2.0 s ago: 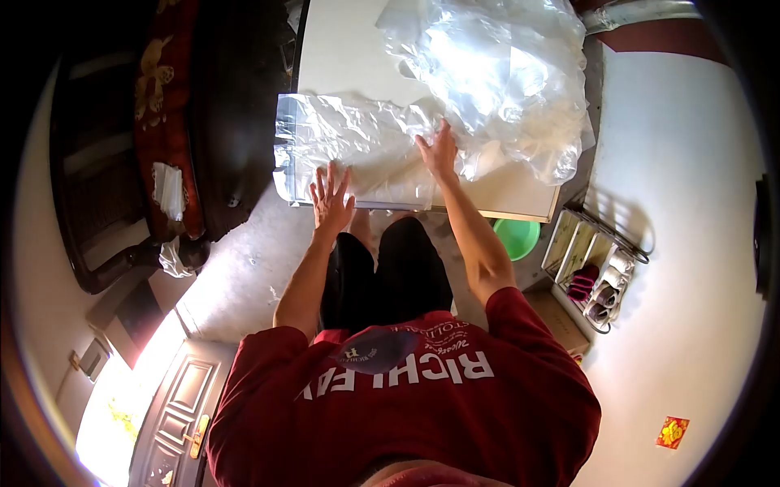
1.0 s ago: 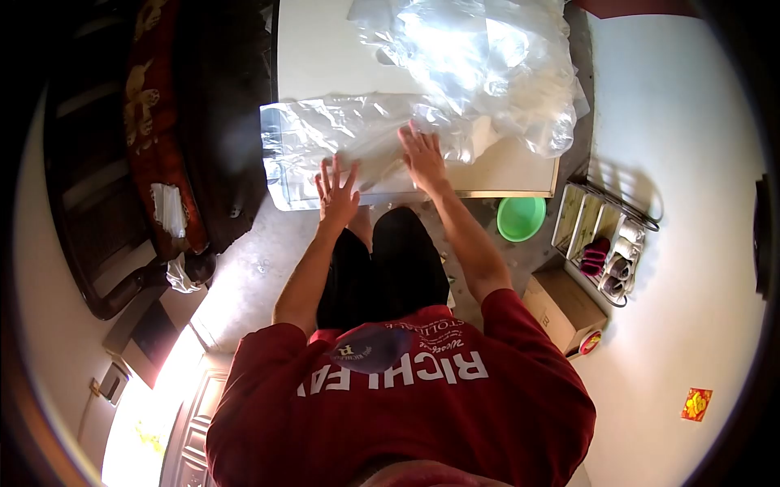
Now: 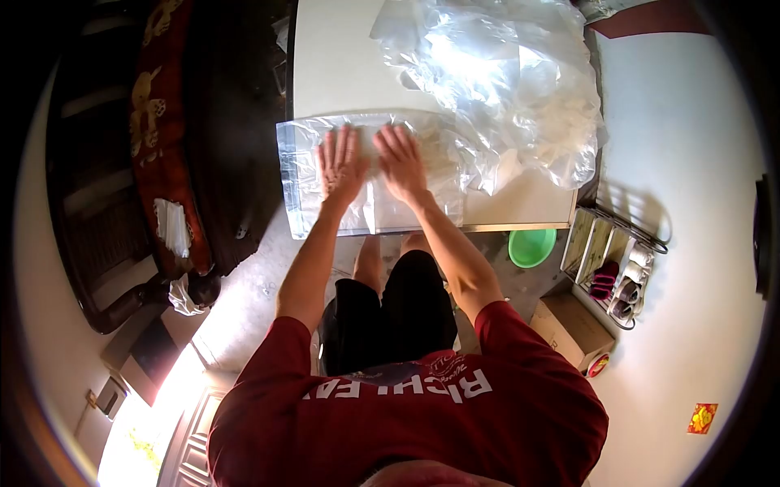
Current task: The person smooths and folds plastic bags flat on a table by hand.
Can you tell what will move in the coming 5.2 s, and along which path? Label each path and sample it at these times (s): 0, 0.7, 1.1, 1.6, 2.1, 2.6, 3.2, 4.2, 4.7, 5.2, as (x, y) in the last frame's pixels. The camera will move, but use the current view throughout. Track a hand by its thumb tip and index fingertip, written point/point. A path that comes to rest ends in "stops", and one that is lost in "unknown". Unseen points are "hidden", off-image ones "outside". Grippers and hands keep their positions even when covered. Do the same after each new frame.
clear plastic bag: hidden hidden hidden (476, 149) (482, 154) (530, 170) (520, 172) (422, 190) (366, 184) (349, 171)
left hand: (361, 157)/(353, 130) (347, 203)/(332, 178) (382, 219)/(371, 187) (460, 179)/(439, 165) (474, 165)/(468, 166) (540, 198)/(538, 200) (466, 184)/(488, 200) (341, 222)/(347, 219) (285, 199)/(290, 195) (266, 221)/(274, 217)
right hand: (381, 158)/(379, 136) (425, 196)/(437, 170) (440, 206)/(448, 191) (512, 190)/(510, 189) (509, 199)/(503, 200) (561, 183)/(524, 175) (571, 184)/(557, 172) (477, 202)/(467, 207) (432, 192)/(423, 194) (429, 207)/(420, 204)

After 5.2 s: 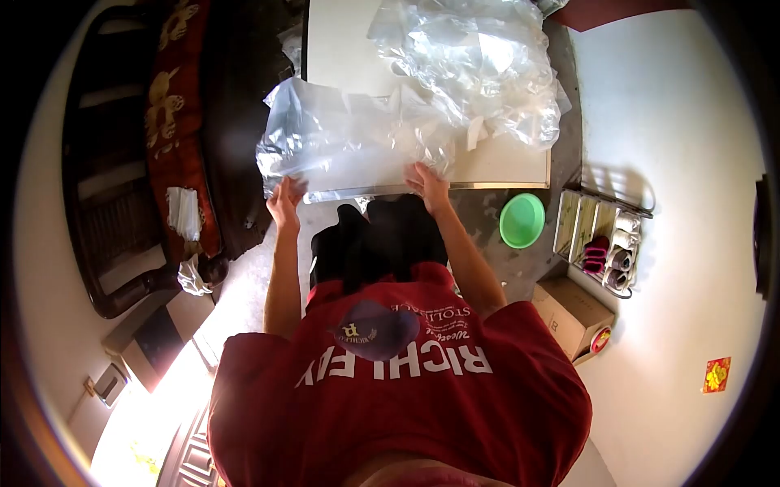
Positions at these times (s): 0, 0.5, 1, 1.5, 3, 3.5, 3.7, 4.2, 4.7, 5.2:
clear plastic bag: (353, 136) (364, 148) (371, 151) (373, 144) (370, 152) stops
left hand: (284, 179)/(289, 177) (302, 191)/(304, 192) (307, 189)/(304, 193) (358, 167)/(352, 139) (302, 165)/(299, 174) (300, 166)/(295, 173) (300, 158)/(287, 151) (350, 144)/(347, 120) (331, 149)/(320, 130) (303, 163)/(297, 174)
right hand: (419, 163)/(412, 163) (422, 175)/(416, 183) (427, 187)/(427, 201) (392, 158)/(394, 145) (435, 182)/(442, 190) (436, 181)/(447, 192) (445, 177)/(454, 180) (401, 140)/(404, 121) (414, 135)/(421, 116) (397, 170)/(400, 149)

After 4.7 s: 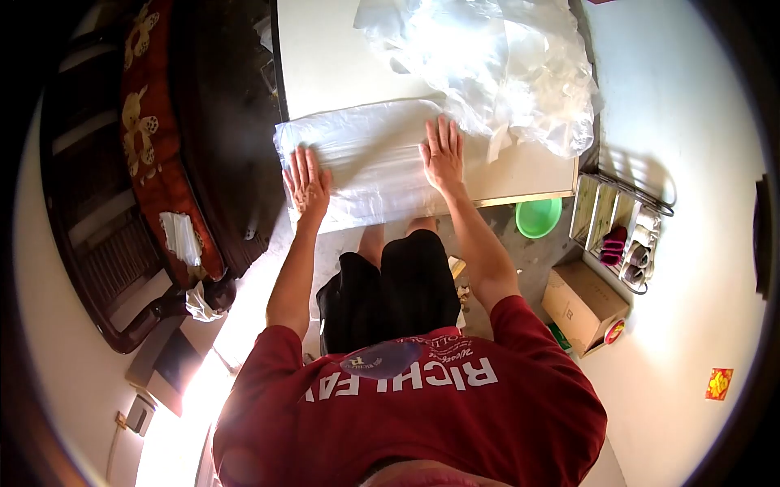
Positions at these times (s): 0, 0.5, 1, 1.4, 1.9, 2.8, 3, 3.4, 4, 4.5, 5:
clear plastic bag: hidden hidden hidden hidden hidden hidden hidden (477, 123) (509, 139) (512, 161) (514, 159)
left hand: (326, 170)/(309, 149) (296, 184)/(291, 195) (347, 191)/(340, 169) (331, 191)/(309, 173) (328, 144)/(313, 119) (400, 187)/(394, 163) (428, 175)/(418, 156) (470, 145)/(452, 139) (515, 154)/(514, 157) (505, 183)/(506, 184) (502, 157)/(497, 160)
right hand: (422, 144)/(430, 120) (405, 188)/(408, 164) (397, 193)/(398, 168) (437, 186)/(449, 162) (401, 141)/(402, 116) (465, 198)/(469, 181) (488, 182)/(488, 174) (506, 166)/(502, 161) (527, 154)/(506, 161) (526, 162)/(515, 172) (521, 205)/(526, 194)

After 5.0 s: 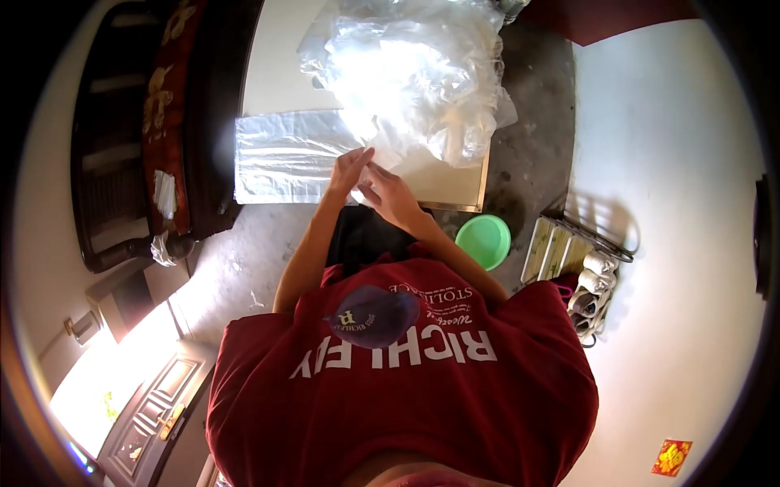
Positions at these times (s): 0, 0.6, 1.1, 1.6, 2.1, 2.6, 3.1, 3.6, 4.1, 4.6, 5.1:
clear plastic bag: (373, 152) (363, 173) (303, 185) (280, 199) (267, 194) (258, 158) (269, 177) (272, 178) (266, 176) (252, 175) (265, 175)
left hand: (368, 152)/(372, 157) (313, 164)/(315, 164) (293, 196)/(293, 200) (260, 178)/(280, 178) (258, 172)/(253, 183) (249, 187)/(251, 186) (248, 164)/(253, 176) (249, 164)/(253, 169) (251, 170)/(261, 170) (264, 180)/(259, 177) (253, 176)/(269, 178)
right hand: (364, 188)/(369, 178) (398, 184)/(401, 190) (316, 184)/(322, 167) (281, 191)/(288, 194) (277, 178)/(291, 160) (277, 150)/(279, 161) (289, 147)/(288, 157) (293, 152)/(299, 146) (273, 169)/(277, 156) (251, 181)/(258, 175) (273, 167)/(282, 172)

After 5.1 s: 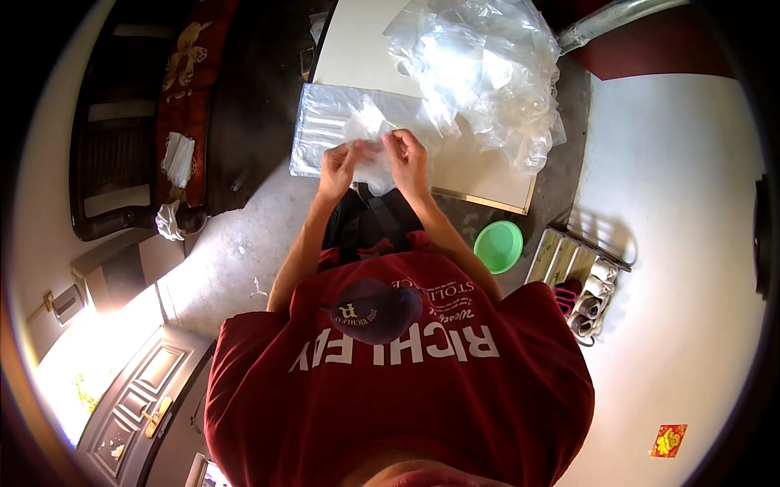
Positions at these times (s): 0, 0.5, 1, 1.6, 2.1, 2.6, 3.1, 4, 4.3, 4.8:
clear plastic bag: (370, 144) (363, 131) (336, 135) (305, 121) (313, 126) (319, 151) (340, 140) (359, 144) (363, 138) (365, 142)
left hand: (360, 142)/(373, 148) (316, 121)/(323, 129) (289, 119)/(295, 127) (276, 127)/(279, 116) (271, 158)/(279, 155) (284, 167)/(294, 162) (292, 167)/(299, 164) (303, 153)/(307, 154) (304, 137)/(310, 137) (296, 160)/(298, 161)
right hand: (384, 138)/(388, 145) (425, 113)/(427, 111) (365, 154)/(368, 147) (322, 170)/(333, 152) (329, 160)/(316, 179) (329, 178)/(321, 191) (362, 168)/(365, 165) (379, 200)/(385, 196) (378, 194)/(385, 187) (380, 193)/(393, 184)

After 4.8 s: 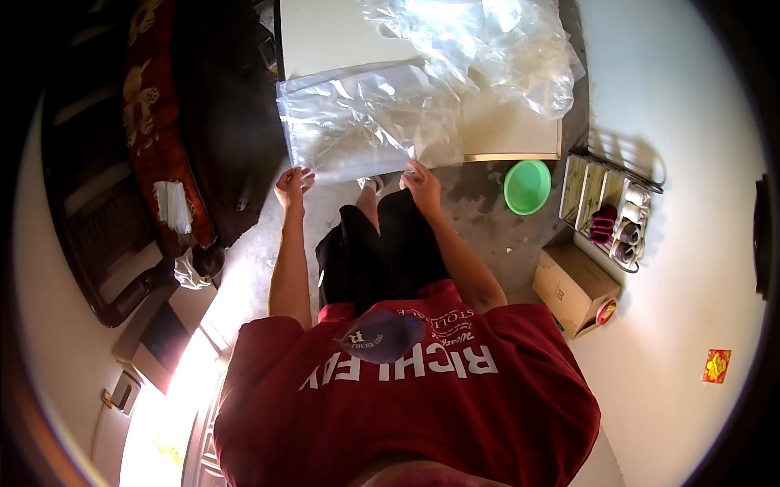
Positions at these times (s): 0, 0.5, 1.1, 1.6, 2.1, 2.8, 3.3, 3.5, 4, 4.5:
pile of crumpled clear plastic bags: (480, 41) (480, 41) (484, 23) (476, 38) stops
left hand: (298, 168)/(300, 168) (294, 171)/(287, 170) (365, 149)/(367, 121) (351, 117)/(344, 98) (349, 121)/(343, 98) (391, 103)/(392, 107) (389, 104)/(389, 110) (390, 105)/(390, 111) (382, 110)/(378, 119) (365, 112)/(363, 119)
right hand: (402, 176)/(413, 161) (411, 166)/(417, 162) (447, 88)/(447, 74) (432, 95)/(433, 86) (439, 98)/(442, 92) (432, 124)/(438, 109) (435, 122)/(448, 103) (434, 126)/(444, 109) (436, 119)/(444, 93) (436, 118)/(450, 96)

